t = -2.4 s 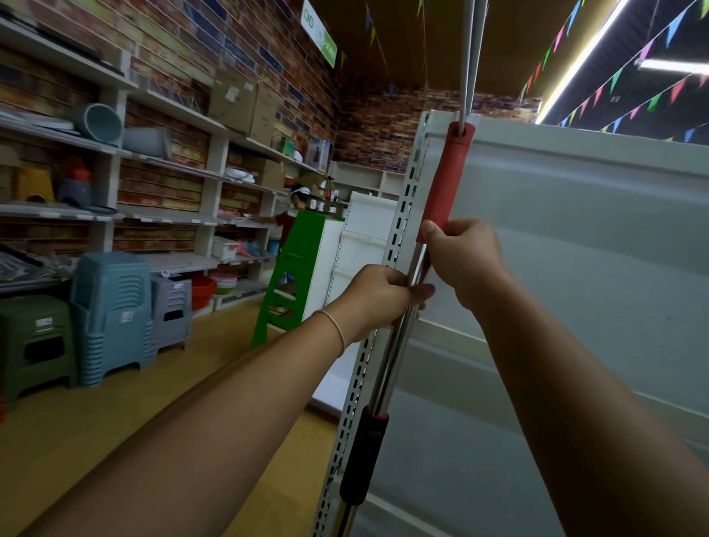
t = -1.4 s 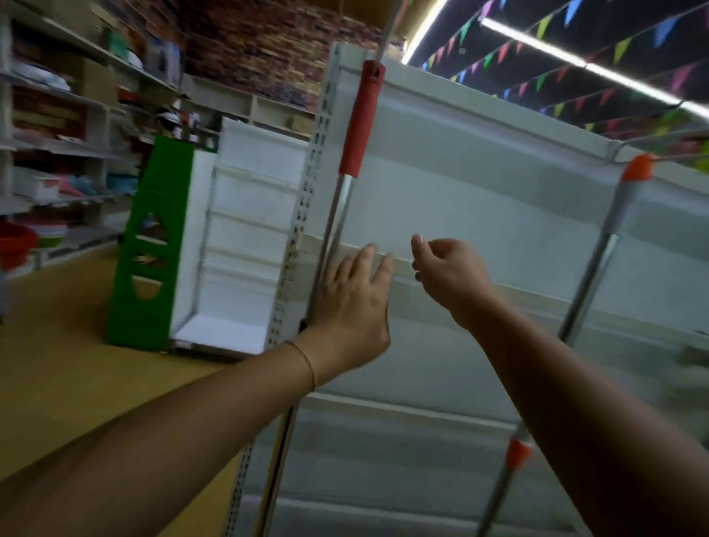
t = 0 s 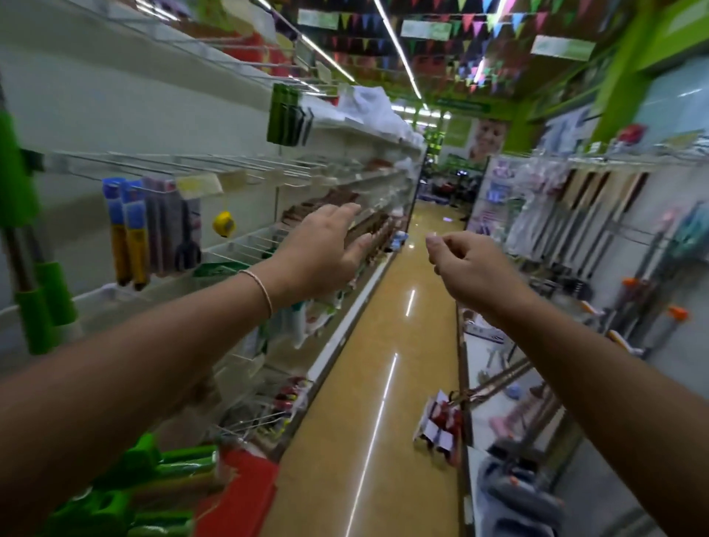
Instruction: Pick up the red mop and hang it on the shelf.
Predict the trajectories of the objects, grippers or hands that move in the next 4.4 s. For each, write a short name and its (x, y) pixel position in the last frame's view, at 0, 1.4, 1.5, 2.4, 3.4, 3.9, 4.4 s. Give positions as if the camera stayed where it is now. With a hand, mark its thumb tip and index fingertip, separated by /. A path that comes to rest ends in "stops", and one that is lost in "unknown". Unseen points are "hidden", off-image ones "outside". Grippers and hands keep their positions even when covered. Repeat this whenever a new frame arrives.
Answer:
red mop with black ribbed grip: (532, 360) (532, 360) (532, 360) (532, 360) (532, 360) (549, 359) (538, 352)
left hand: (367, 236)/(355, 204) (414, 191)/(411, 187) (413, 191)/(411, 187) (466, 223)/(466, 223) (526, 280)/(530, 282) (531, 312)/(534, 315) (526, 319)/(529, 323)
right hand: (428, 233)/(428, 263) (447, 194)/(449, 199) (445, 195)/(446, 200) (477, 225)/(494, 229) (542, 283)/(561, 297) (563, 324)/(575, 336) (562, 319)/(565, 325)

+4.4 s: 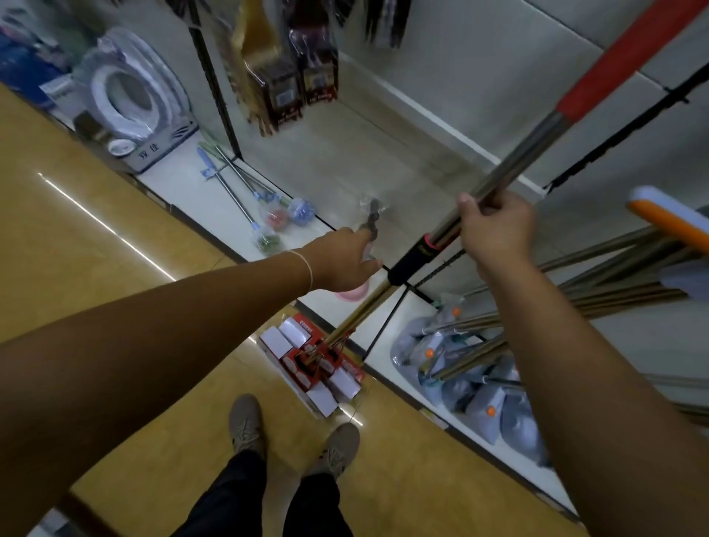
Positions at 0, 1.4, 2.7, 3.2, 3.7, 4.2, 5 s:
red mop with black ribbed grip: (413, 261) (326, 399) hidden hidden hidden hidden hidden
left hand: (382, 259)/(370, 237) (330, 421)/(315, 447) unknown
right hand: (463, 194)/(468, 198) (321, 399)/(348, 385) unknown

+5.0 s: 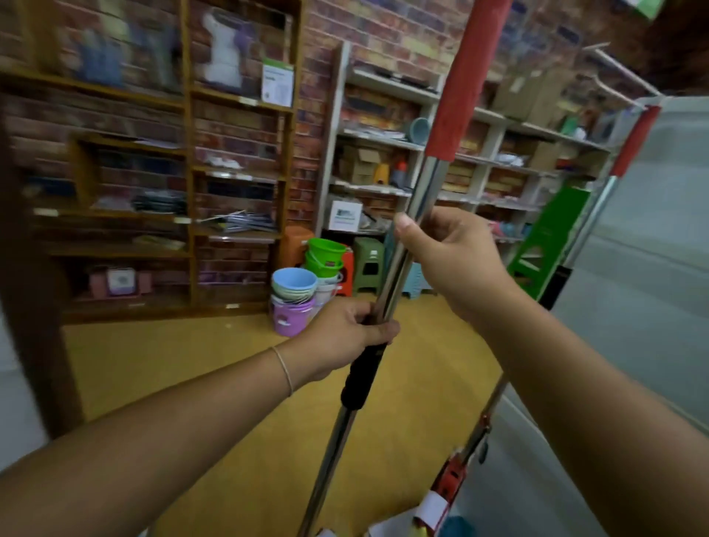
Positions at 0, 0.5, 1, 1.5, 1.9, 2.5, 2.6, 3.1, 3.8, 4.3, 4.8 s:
red mop with black ribbed grip: (362, 374) (409, 313) (446, 289) (457, 263) (466, 243) (484, 237) (489, 237) (498, 236) (502, 232) (508, 238) (522, 255)
left hand: (396, 327)/(393, 332) (439, 267)/(440, 267) (477, 223)/(479, 221) (502, 215)/(502, 213) (528, 196)/(531, 184) (548, 187)/(555, 176) (553, 187)/(559, 176) (557, 191)/(565, 179) (557, 190)/(565, 176) (561, 203)/(573, 188) (583, 199)/(583, 204)
right hand: (396, 212)/(401, 237) (438, 201)/(438, 206) (470, 183)/(471, 188) (501, 156)/(500, 167) (533, 136)/(531, 144) (549, 130)/(548, 137) (552, 130)/(553, 138) (560, 133)/(558, 140) (562, 131)/(565, 137) (563, 143)/(561, 151) (588, 151)/(588, 153)

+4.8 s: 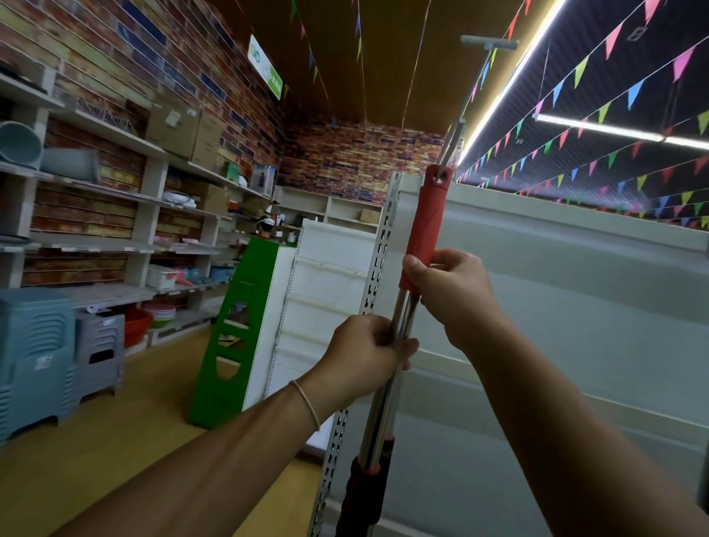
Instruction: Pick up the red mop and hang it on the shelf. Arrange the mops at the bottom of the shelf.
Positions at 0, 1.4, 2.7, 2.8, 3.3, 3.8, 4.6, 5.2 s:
red mop with black ribbed grip: (360, 500) (364, 474) hidden hidden hidden hidden hidden hidden
left hand: (416, 338)/(411, 343) (400, 336)/(391, 352) unknown
right hand: (406, 252)/(411, 259) (400, 273)/(413, 278) unknown

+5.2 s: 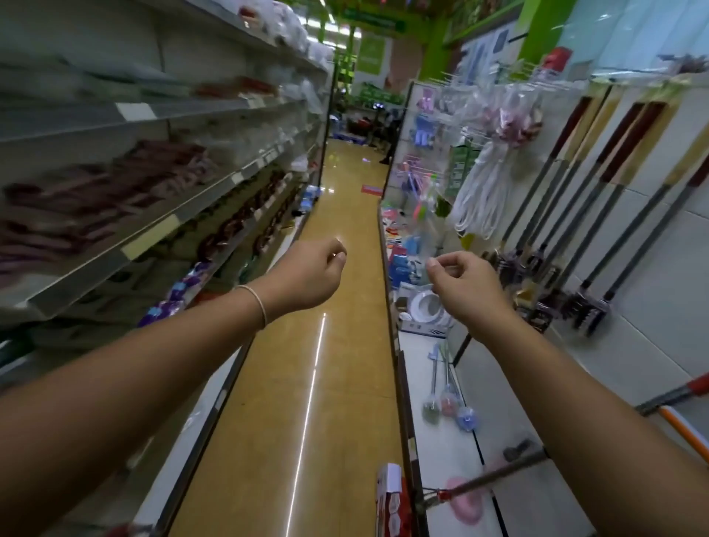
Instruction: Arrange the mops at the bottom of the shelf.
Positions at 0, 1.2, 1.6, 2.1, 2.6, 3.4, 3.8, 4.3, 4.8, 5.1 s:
red mop with red-striped grip: (565, 445) (565, 445) (565, 445) (546, 433) (510, 431) (524, 536) outside hidden hidden hidden
left hand: (343, 250)/(345, 254) (529, 314)/(533, 317) (568, 360)/(574, 365) (551, 375)/(557, 381) (551, 396)/(560, 409) outside unknown
right hand: (429, 257)/(430, 264) (599, 352)/(591, 363) (631, 399)/(647, 418) (623, 383)/(632, 392) (574, 374)/(580, 376) outside unknown

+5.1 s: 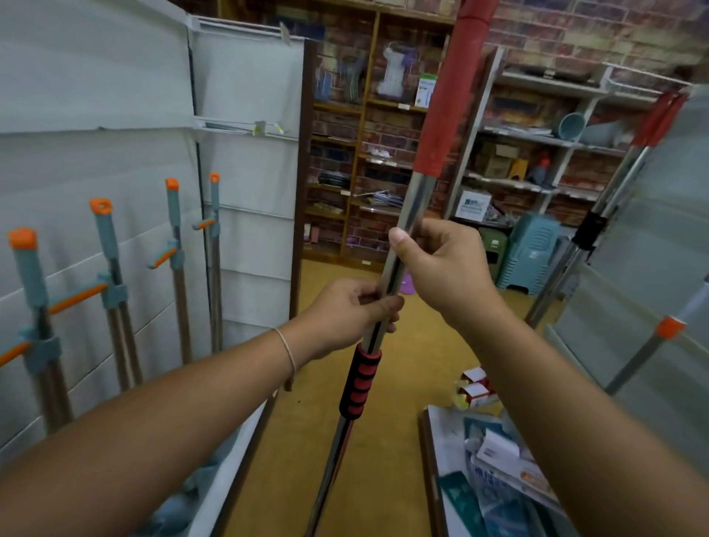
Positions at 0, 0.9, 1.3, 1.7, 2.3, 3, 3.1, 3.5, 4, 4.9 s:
red mop with red-striped grip: (359, 382) (415, 263) (434, 257) (461, 241) (493, 228) (523, 217) (525, 216) (530, 208) (538, 207) (545, 217)
left hand: (400, 296)/(401, 299) (438, 220)/(437, 222) (456, 219)/(456, 224) (483, 206)/(480, 209) (520, 182)/(519, 187) (562, 164)/(562, 158) (564, 163)/(563, 157) (569, 152)/(568, 146) (583, 149)/(585, 142) (591, 159)/(590, 154)
right hand: (393, 225)/(392, 242) (436, 181)/(437, 189) (456, 189)/(455, 193) (486, 170)/(486, 179) (524, 153)/(523, 159) (565, 129)/(566, 134) (569, 127)/(569, 134) (573, 115)/(574, 122) (582, 108)/(577, 111) (596, 119)/(593, 124)

